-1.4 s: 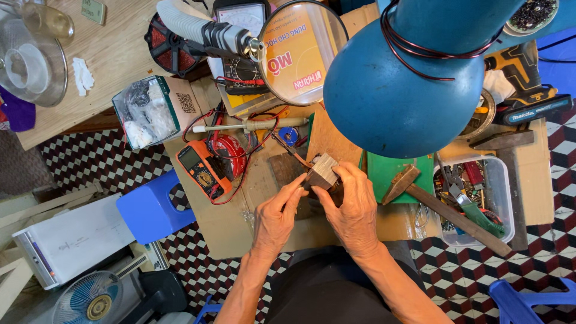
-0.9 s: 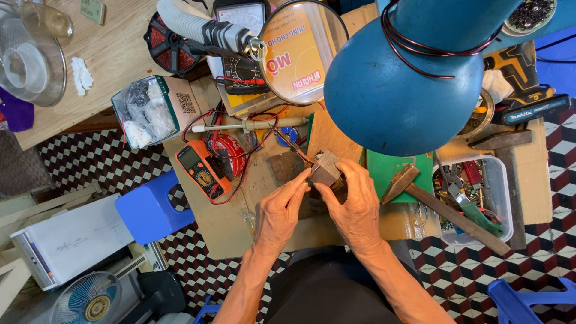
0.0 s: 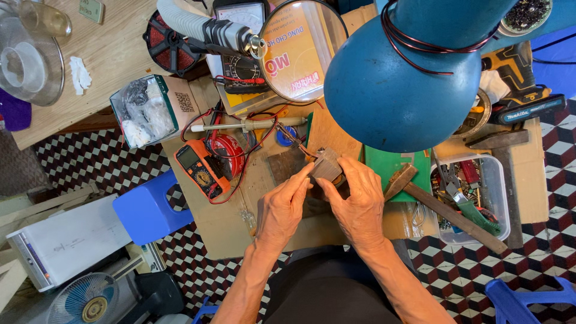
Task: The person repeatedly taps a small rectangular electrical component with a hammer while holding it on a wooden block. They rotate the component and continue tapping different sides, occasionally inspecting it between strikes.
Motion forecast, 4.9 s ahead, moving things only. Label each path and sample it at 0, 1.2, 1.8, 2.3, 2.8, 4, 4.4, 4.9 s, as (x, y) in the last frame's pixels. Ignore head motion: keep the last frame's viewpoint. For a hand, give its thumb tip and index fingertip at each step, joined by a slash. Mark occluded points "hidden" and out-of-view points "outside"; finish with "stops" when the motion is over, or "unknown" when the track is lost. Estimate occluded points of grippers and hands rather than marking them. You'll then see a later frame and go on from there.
wooden-handled hammer: (437, 205) (437, 205) (437, 205) (437, 205) (437, 205) (437, 205) (437, 208) (385, 204)
right hand: (321, 182)/(340, 159) (321, 181)/(340, 157) (321, 181)/(340, 158) (322, 180)/(341, 157) (322, 179)/(342, 157) (328, 180)/(345, 158) (421, 208)/(436, 190) (381, 213)/(391, 184)

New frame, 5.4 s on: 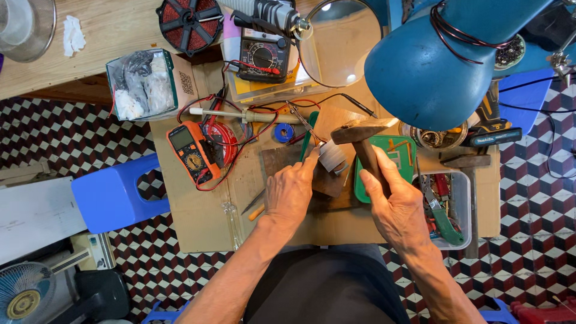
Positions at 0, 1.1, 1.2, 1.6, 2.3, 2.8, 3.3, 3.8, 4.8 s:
wooden-handled hammer: (372, 164) (378, 189) (407, 211) (426, 212) (433, 211) (433, 211) (433, 211) (433, 211) (446, 203)
orange-handled screwdriver: (258, 212) (255, 210) (256, 208) (248, 211) (276, 187) stops
thin E-shaped metal lamination: (394, 158) (394, 158) (394, 158) (394, 158) (383, 157) (376, 215) (359, 227) (346, 183) (342, 142)
left hand: (303, 172)/(314, 149) (304, 171)/(316, 149) (304, 170)/(315, 149) (310, 176)/(308, 144) (305, 249)/(304, 215) (343, 216)/(348, 205) (338, 210)/(338, 202) (339, 201)/(331, 195) (338, 141)/(331, 141)
right hand: (362, 178)/(369, 148) (376, 200)/(381, 173) (396, 219)/(401, 191) (411, 208)/(414, 192) (376, 161)/(385, 162) (382, 234)/(384, 226) (395, 260)/(390, 251) (402, 222)/(399, 201) (412, 204)/(421, 184)

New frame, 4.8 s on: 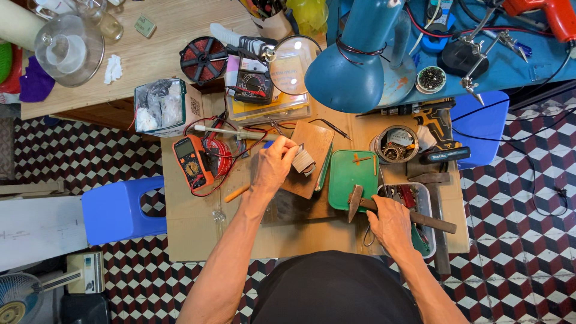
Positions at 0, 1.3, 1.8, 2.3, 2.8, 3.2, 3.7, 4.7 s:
wooden-handled hammer: (396, 212) (366, 191) (338, 157) (349, 171) (351, 169) (342, 161) (326, 149) (314, 149)
right hand: (369, 213)/(375, 195) (357, 191)/(361, 181) (334, 158)/(336, 142) (342, 172)/(343, 158) (343, 171)/(346, 158) (337, 164)/(338, 149) (322, 154)/(323, 135) (313, 154)/(314, 140)

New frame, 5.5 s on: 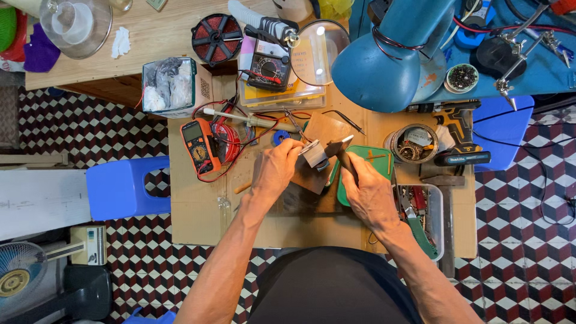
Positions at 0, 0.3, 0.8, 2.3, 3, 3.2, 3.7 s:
wooden-handled hammer: (350, 169) (356, 178) (391, 205) (388, 195) stops
orange-handled screwdriver: (256, 182) (257, 182) (271, 173) (320, 173) (320, 171) (323, 172) (325, 178)
left hand: (298, 148)/(298, 147) (300, 155)/(299, 150) (288, 173)/(282, 164) (322, 167)/(312, 146) stops
right hand: (345, 170)/(348, 153) (351, 178)/(355, 161) (371, 196)/(374, 177) (324, 177)/(326, 175) (323, 181)/(320, 171) (327, 183)/(324, 173) (326, 185)/(326, 171)

